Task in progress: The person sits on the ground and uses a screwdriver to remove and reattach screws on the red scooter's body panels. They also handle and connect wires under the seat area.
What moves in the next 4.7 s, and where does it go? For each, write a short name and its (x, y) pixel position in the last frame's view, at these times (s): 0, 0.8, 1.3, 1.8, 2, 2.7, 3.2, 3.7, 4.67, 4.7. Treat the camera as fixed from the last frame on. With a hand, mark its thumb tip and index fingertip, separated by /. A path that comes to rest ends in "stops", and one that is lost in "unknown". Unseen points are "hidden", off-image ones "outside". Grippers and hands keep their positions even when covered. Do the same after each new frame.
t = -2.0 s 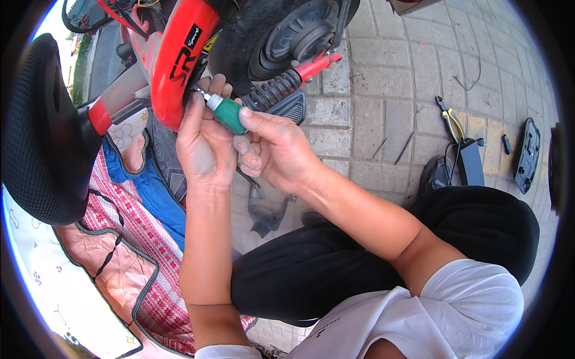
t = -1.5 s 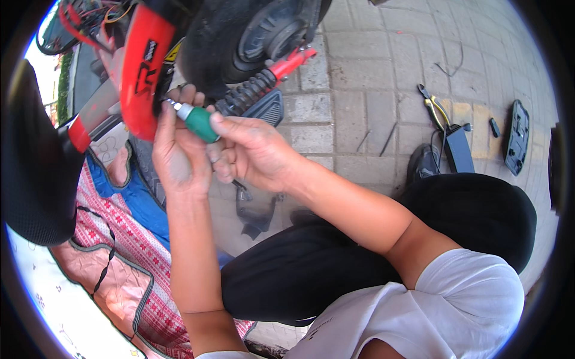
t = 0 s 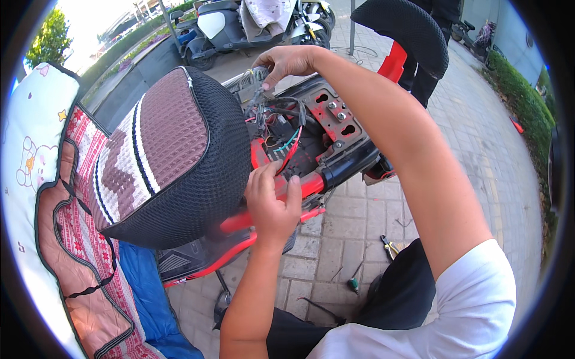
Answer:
finned metal controller box: (241, 88) (277, 101) (273, 103) (269, 93) (261, 90) (295, 113) (301, 126) (298, 128) (296, 140) (295, 141)
bundle of coloured wires with connectors: (277, 121) (288, 138) (284, 135) (277, 133) (271, 136) (278, 150) (277, 168) (268, 165) (272, 159) (271, 159)
left hand: (294, 179)/(277, 164) (269, 172)/(254, 156) (268, 165)/(242, 138) (273, 160)/(250, 136) (270, 160)/(250, 136) (256, 173)/(277, 173) (239, 172)/(259, 189) (226, 174)/(246, 171) (282, 184)/(266, 179) (282, 183)/(266, 180)
right hand: (262, 92)/(250, 77) (304, 112)/(300, 78) (307, 103)/(291, 77) (294, 106)/(283, 70) (280, 105)/(282, 73) (273, 113)/(298, 92) (297, 122)/(299, 85) (300, 128)/(281, 93) (306, 160)/(280, 120) (305, 161)/(280, 121)

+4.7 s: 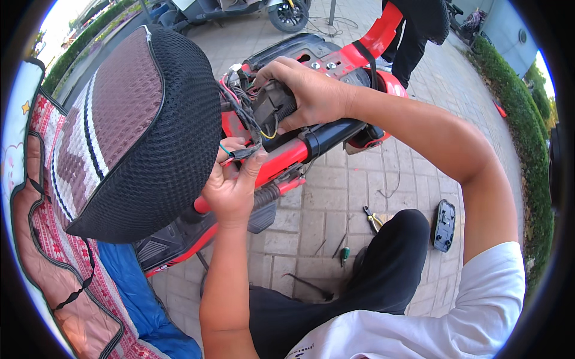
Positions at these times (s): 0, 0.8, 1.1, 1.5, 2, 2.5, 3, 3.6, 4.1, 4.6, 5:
finned metal controller box: (274, 105) (277, 108) (273, 127) (284, 115) hidden hidden hidden hidden hidden hidden hidden
left hand: (260, 153)/(242, 150) (264, 149)/(243, 147) (278, 158)/(258, 157) (286, 157)/(262, 155) (292, 187)/(255, 162) (234, 190)/(217, 179) (212, 164)/(208, 163) (215, 165)/(209, 163) (209, 175)/(202, 167) (202, 176)/(196, 168) (199, 176)/(192, 170)
right hand: (285, 128)/(257, 82) (300, 115)/(270, 77) (300, 123)/(260, 93) (296, 120)/(251, 94) (299, 121)/(252, 94) (299, 114)/(270, 99) (308, 119)/(291, 105) (297, 118)/(271, 103) (288, 126)/(249, 93) (282, 133)/(247, 101) (279, 135)/(246, 106)

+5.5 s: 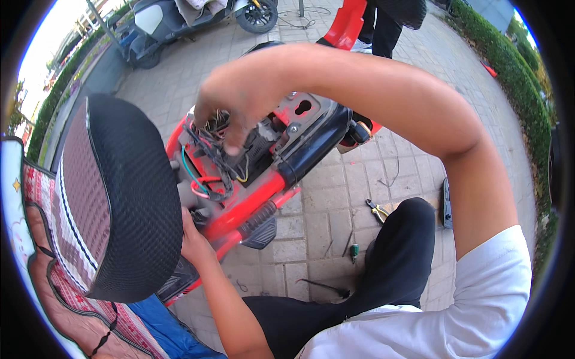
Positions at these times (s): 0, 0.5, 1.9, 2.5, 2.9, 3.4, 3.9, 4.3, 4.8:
finned metal controller box: (252, 149) (252, 149) (241, 155) (262, 136) (243, 150) (234, 164) (224, 170) (230, 167) (231, 167)
bundle of coloured wires with connectors: (208, 153) (201, 125) (211, 158) stops
left hand: (182, 211)/(169, 206) (264, 149)/(248, 102) (226, 232)/(217, 224) (204, 164)/(195, 156) (177, 143)/(189, 139) (205, 141)/(201, 132) (177, 134)/(197, 145) (182, 148)/(192, 143) (171, 164)/(175, 157)
right hand: (237, 141)/(213, 115) (285, 96)/(277, 82) (263, 153)/(229, 130) (265, 153)/(229, 133) (264, 156)/(242, 128) (265, 159)/(245, 135) (260, 160)/(234, 137) (262, 164)/(233, 140) (258, 165)/(230, 142)

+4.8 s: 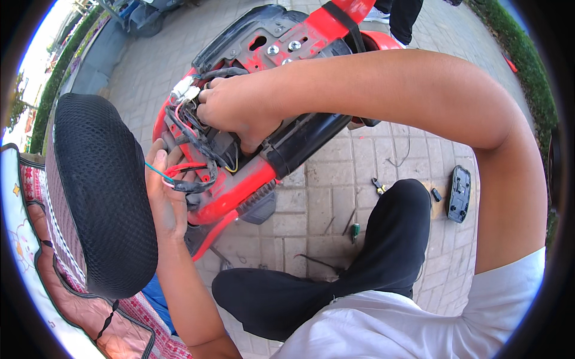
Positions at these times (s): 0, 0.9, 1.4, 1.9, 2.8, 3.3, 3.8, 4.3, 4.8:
finned metal controller box: (223, 146) (224, 151) (249, 141) (245, 145) (235, 156) stops
bundle of coloured wires with connectors: (192, 144) (193, 139) (207, 119) (204, 114) (222, 113) (203, 133) (199, 121) (204, 118) (203, 133)
left hand: (155, 150)/(163, 138) (192, 162)/(178, 143) (235, 145)/(216, 141) (241, 133)/(226, 128) (225, 119)/(207, 86) (219, 162)/(207, 139) (233, 154)/(219, 144) (215, 125)/(199, 110) (213, 138)/(185, 112)
right hand: (251, 145)/(221, 119) (245, 147)/(228, 125) (253, 114)/(251, 109) (259, 125)/(247, 106) (254, 112)/(232, 98) (247, 142)/(226, 120) (234, 132)/(205, 99) (233, 133)/(207, 93) (239, 147)/(200, 105)

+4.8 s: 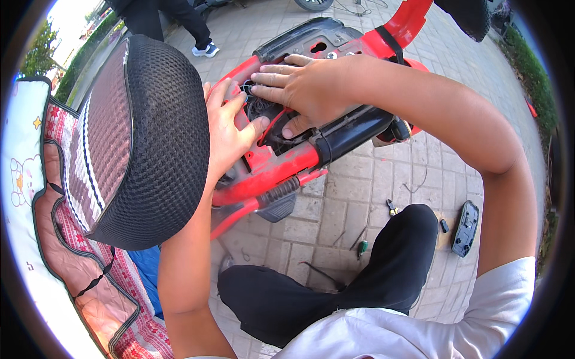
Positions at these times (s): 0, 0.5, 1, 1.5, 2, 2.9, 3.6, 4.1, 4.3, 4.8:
bundle of coloured wires with connectors: (261, 109) (265, 102) (262, 105) (276, 98) (280, 101) (279, 98) (280, 98) (269, 96) (267, 101) (264, 105)
left hand: (262, 122)/(239, 92) (260, 117)/(236, 93) (262, 118)/(240, 89) (265, 121)/(242, 85) (287, 135)/(281, 81) (284, 124)/(273, 83) (284, 128)/(269, 79) (278, 124)/(278, 100) (264, 126)/(257, 102) (261, 112)/(244, 80)
right hand: (286, 134)/(256, 89) (276, 107)/(254, 79) (277, 116)/(256, 91) (285, 72)/(275, 64) (325, 119)/(312, 116) (315, 105)/(313, 100) (321, 109)/(331, 99) (292, 104)/(267, 83) (291, 105)/(265, 84) (296, 104)/(269, 87)

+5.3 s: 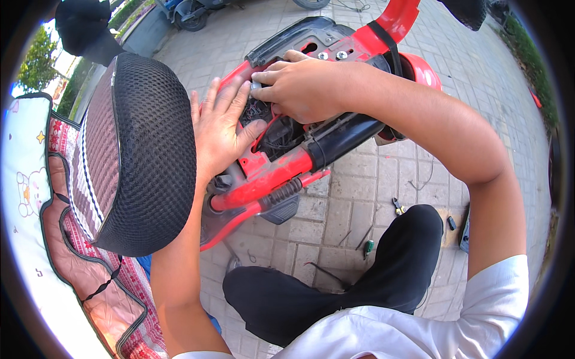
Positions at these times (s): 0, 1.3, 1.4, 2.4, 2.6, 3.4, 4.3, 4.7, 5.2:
green stubby screwdriver: (368, 247) (368, 247) (368, 247) (368, 247) (368, 247) (276, 126) (293, 216) (272, 209) (277, 207)
left hand: (262, 124)/(240, 81) (262, 148)/(257, 135) (253, 137)/(249, 124) (296, 147)/(267, 107) unknown
right hand: (283, 111)/(259, 94) (276, 116)/(257, 102) (274, 114)/(257, 99) (361, 233)/(363, 224) (366, 245)/(372, 236) (282, 157)/(262, 118) (294, 228)/(295, 205) (267, 216)/(273, 194) (272, 211)/(278, 192)

